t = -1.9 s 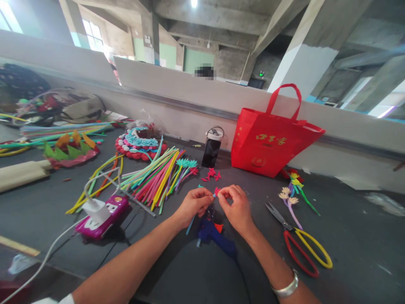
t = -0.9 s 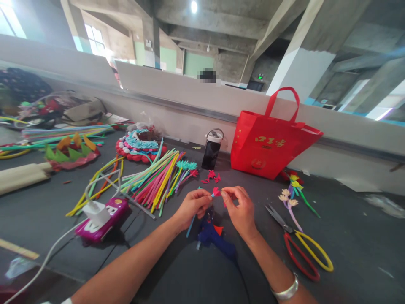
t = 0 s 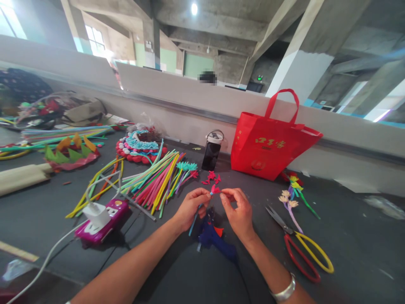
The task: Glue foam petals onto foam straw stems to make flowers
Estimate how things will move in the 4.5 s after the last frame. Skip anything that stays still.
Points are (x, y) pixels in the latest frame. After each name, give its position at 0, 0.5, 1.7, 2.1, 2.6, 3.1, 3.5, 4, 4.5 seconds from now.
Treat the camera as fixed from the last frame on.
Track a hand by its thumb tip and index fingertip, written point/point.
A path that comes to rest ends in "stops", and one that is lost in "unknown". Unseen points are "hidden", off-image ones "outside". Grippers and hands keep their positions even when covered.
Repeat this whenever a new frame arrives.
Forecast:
blue hot glue gun: (211, 236) (211, 236) (211, 236) (211, 236) (209, 237) (237, 213) (203, 259) (205, 253) (246, 194)
left hand: (212, 197)/(209, 197) (213, 200)/(211, 201) (203, 188)/(202, 192) (202, 188)/(202, 191) (204, 191)/(202, 193) (209, 193)/(206, 196) (205, 192)/(202, 195) stops
right hand: (224, 195)/(222, 194) (222, 195)/(220, 194) (229, 183)/(229, 185) (225, 192)/(226, 195) (215, 245)/(210, 232) (244, 213)/(231, 211) (221, 225)/(217, 229) (210, 264)/(207, 247) (246, 206)/(237, 193)

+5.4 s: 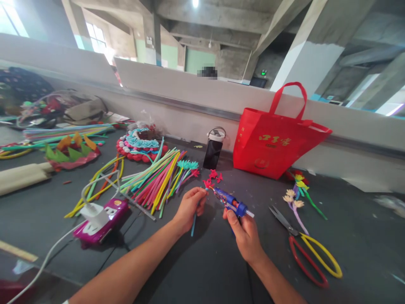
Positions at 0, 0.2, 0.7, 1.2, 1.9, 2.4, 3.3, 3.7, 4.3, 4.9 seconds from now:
blue hot glue gun: (234, 205) (232, 205) (232, 205) (232, 205) (232, 204) (224, 211) (207, 238) stops
red foam petal: hidden hidden hidden hidden hidden hidden (227, 205) (228, 200) (213, 191) (213, 190)
left hand: (208, 192)/(206, 196) (209, 192)/(206, 196) (209, 192)/(205, 198) (210, 192)/(205, 198) (209, 193)/(206, 197) (201, 186)/(200, 191) (206, 190)/(205, 194) (210, 193)/(209, 198) stops
right hand: (230, 213)/(226, 219) (230, 213)/(227, 222) (231, 213)/(228, 222) (231, 212)/(227, 219) (230, 212)/(227, 221) (225, 222)/(224, 200) (228, 205)/(228, 203) (230, 200)/(227, 203) (217, 191)/(214, 185) (217, 190)/(216, 185)

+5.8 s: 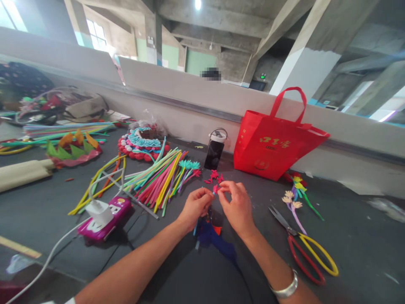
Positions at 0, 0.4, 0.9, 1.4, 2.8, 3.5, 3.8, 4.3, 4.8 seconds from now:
blue hot glue gun: (209, 236) (209, 236) (209, 236) (209, 236) (209, 236) (207, 228) (210, 234) (243, 203) (237, 205)
left hand: (215, 195)/(213, 198) (215, 197)/(213, 199) (215, 196)/(213, 199) (214, 197)/(213, 199) (214, 193)/(212, 196) (206, 186)/(208, 189) (206, 185)/(207, 189) (206, 184)/(205, 188) (211, 189)/(211, 194)
right hand: (222, 191)/(219, 187) (223, 192)/(219, 187) (223, 192)/(220, 187) (223, 191)/(222, 188) (222, 190)/(219, 189) (207, 233)/(209, 218) (217, 248)/(213, 224) (241, 209)/(233, 206) (234, 211)/(227, 214)

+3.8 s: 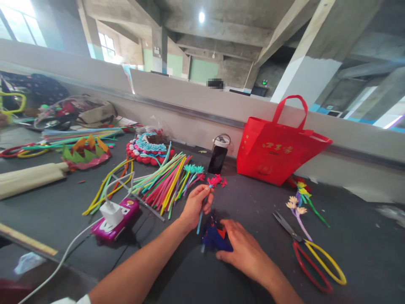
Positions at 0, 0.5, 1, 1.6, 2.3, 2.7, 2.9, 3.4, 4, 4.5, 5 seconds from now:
blue hot glue gun: (215, 236) (247, 206) (241, 208) (241, 208) (241, 207) (241, 207) (240, 208) (244, 225) (241, 273) outside outside
blue foam stem with red flower: (204, 205) (203, 205) (207, 210) (207, 210) (206, 211) (206, 210) (204, 210) (207, 210) outside outside outside
left hand: (211, 188)/(211, 192) (210, 187)/(210, 191) (216, 193)/(216, 197) (217, 193)/(216, 198) (216, 192)/(217, 197) (216, 192)/(216, 197) (214, 192)/(215, 196) (217, 192)/(216, 196) (240, 281)/(244, 293) outside outside
right hand: (222, 251)/(218, 227) (245, 212)/(237, 209) (238, 214)/(231, 217) (237, 214)/(233, 220) (236, 213)/(234, 222) (237, 213)/(231, 218) (237, 214)/(231, 218) (239, 231)/(241, 226) (252, 280)/(251, 264) (287, 303)/(275, 286) (286, 299)/(278, 301)

